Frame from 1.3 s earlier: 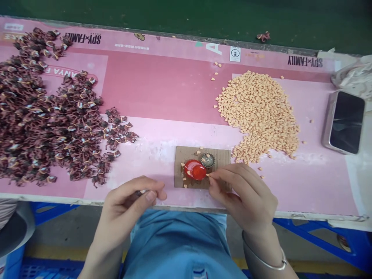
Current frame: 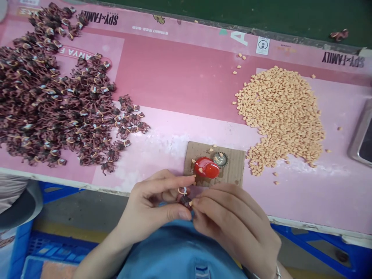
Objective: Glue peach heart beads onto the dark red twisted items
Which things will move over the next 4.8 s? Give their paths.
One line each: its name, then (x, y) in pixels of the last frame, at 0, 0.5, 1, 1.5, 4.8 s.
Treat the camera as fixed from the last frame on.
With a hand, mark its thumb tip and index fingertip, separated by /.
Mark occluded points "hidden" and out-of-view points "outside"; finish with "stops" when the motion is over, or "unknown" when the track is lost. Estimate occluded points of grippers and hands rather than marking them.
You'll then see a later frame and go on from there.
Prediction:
dark red twisted item: (185, 198) (190, 189) (183, 40) (187, 2) hidden
peach heart bead: (191, 203) (199, 195) hidden hidden hidden
left hand: (201, 218)/(193, 180) (204, 202)/(194, 170) (191, 34)/(183, 31) (164, 10)/(166, 6) unknown
right hand: (197, 204)/(191, 206) (228, 201)/(212, 188) (317, 201)/(306, 189) (307, 195)/(293, 187) (291, 183)/(297, 180)

